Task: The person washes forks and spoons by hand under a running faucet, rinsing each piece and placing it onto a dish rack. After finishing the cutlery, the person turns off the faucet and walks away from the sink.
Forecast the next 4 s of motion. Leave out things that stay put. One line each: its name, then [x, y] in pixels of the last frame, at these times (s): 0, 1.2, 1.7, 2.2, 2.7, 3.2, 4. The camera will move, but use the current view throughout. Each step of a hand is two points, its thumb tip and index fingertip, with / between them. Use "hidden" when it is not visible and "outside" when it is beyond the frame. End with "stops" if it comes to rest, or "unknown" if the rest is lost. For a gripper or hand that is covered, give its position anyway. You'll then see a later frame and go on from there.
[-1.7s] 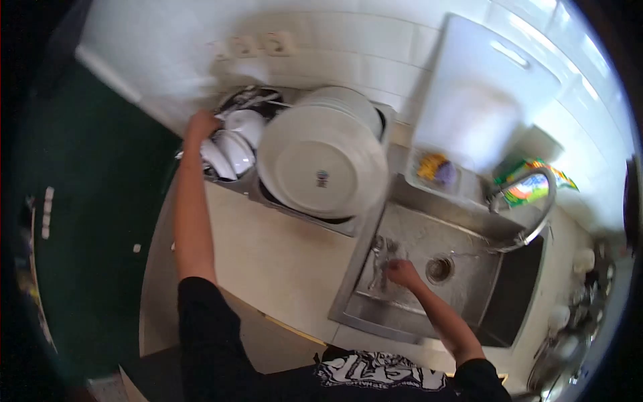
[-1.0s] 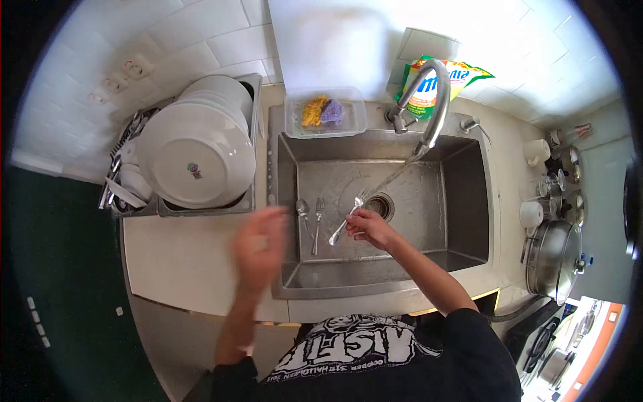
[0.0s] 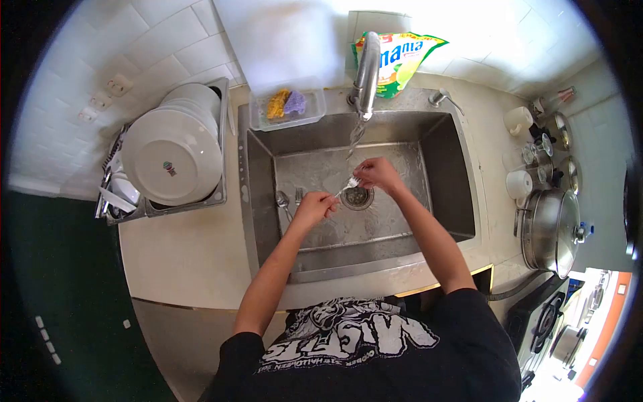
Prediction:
metal fork: [340, 193] [321, 191] [366, 179] [289, 195] [67, 157] [111, 153] hidden
metal fork: [299, 200] [299, 200] [299, 200] [299, 200] [299, 200] [289, 221] [320, 198]
left hand: [334, 197]/[337, 203] [308, 191]/[309, 189] [350, 197]/[346, 193] [281, 218]/[277, 214] [72, 183]/[73, 183] [103, 175]/[101, 174] [286, 196]/[286, 186]
right hand: [357, 170]/[357, 172] [343, 174]/[340, 169] [394, 158]/[391, 154] [320, 164]/[316, 155] [296, 195]/[298, 186] [303, 197]/[304, 195] [338, 173]/[338, 171]

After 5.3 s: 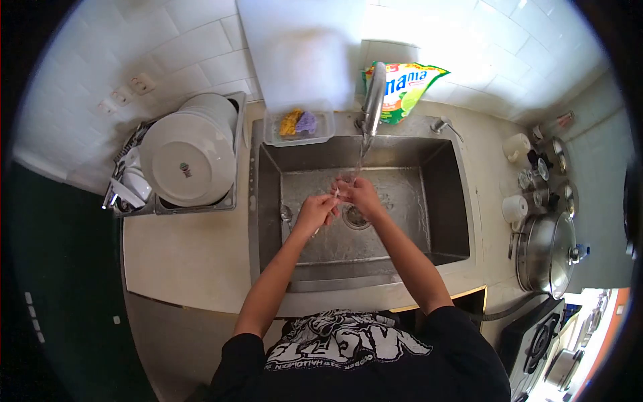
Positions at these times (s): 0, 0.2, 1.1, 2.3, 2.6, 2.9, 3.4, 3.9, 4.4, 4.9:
metal fork: [327, 213] [334, 204] [336, 193] hidden hidden hidden hidden hidden [289, 193] [303, 220]
metal spoon: [288, 221] [288, 221] hidden [352, 184] [343, 187] [354, 183] [358, 197] [316, 183] [305, 193] [348, 234]
left hand: [336, 201]/[341, 204] [337, 201]/[342, 205] [304, 204]/[301, 206] [349, 179]/[347, 180] [336, 167]/[335, 169] [358, 183]/[353, 186] [337, 185]/[340, 184] [294, 175]/[291, 181] [274, 194]/[270, 192] [324, 223]/[322, 217]
right hand: [346, 178]/[342, 177] [354, 174]/[350, 171] [364, 170]/[366, 166] [355, 187]/[356, 183] [349, 199]/[351, 201] [358, 190]/[360, 193] [382, 204]/[382, 206] [358, 201]/[357, 197] [385, 201]/[384, 195] [339, 222]/[332, 207]

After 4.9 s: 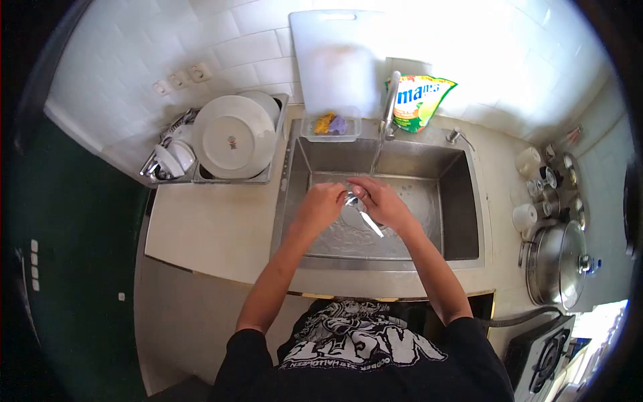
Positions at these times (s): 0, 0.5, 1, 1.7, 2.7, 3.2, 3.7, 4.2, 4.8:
metal fork: [323, 164] [336, 185] [347, 203] [349, 203] [321, 192] [321, 190] [335, 195] [361, 219] [425, 201]
metal spoon: [365, 216] [354, 201] [354, 206] [349, 203] [321, 192] [321, 190] [335, 195] [361, 219] [425, 201]
left hand: [344, 194]/[343, 189] [348, 185]/[344, 179] [351, 210]/[349, 200] [345, 203]/[358, 201] [320, 205]/[329, 210] [319, 204]/[329, 208] [332, 203]/[333, 209] [355, 226]/[356, 233] [357, 209]/[351, 204]
right hand: [357, 190]/[352, 179] [348, 185]/[345, 175] [353, 159]/[348, 163] [349, 155]/[339, 154] [393, 129]/[399, 131] [401, 132]/[398, 136] [392, 199]/[393, 190] [377, 206]/[372, 201] [443, 186]/[441, 180]

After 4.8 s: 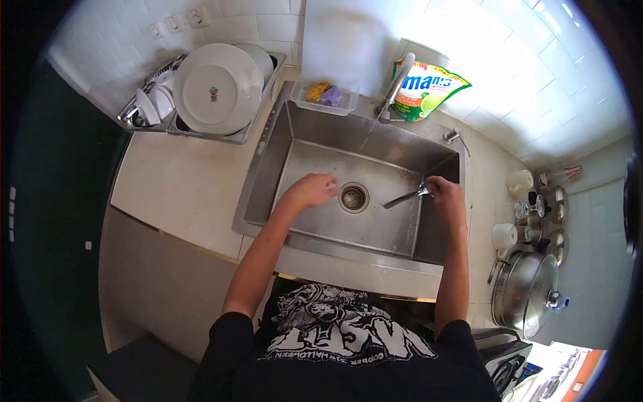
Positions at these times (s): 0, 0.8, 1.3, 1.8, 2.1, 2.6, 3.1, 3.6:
metal fork: [409, 196] [322, 158] [153, 45] [179, 61] [184, 64] hidden hidden hidden
metal spoon: [409, 196] [322, 158] [153, 45] [179, 61] [184, 64] hidden hidden hidden
left hand: [335, 189]/[329, 182] [142, 212]/[150, 200] [117, 239]/[120, 235] [103, 223]/[104, 218] [105, 222]/[105, 218] [96, 235]/[93, 231] [109, 324]/[105, 321] outside
right hand: [431, 184]/[431, 178] [373, 137]/[370, 127] [171, 18]/[172, 12] [179, 43]/[179, 43] [182, 53]/[181, 53] [185, 44]/[183, 40] [82, 134]/[79, 134] [116, 326]/[115, 328]

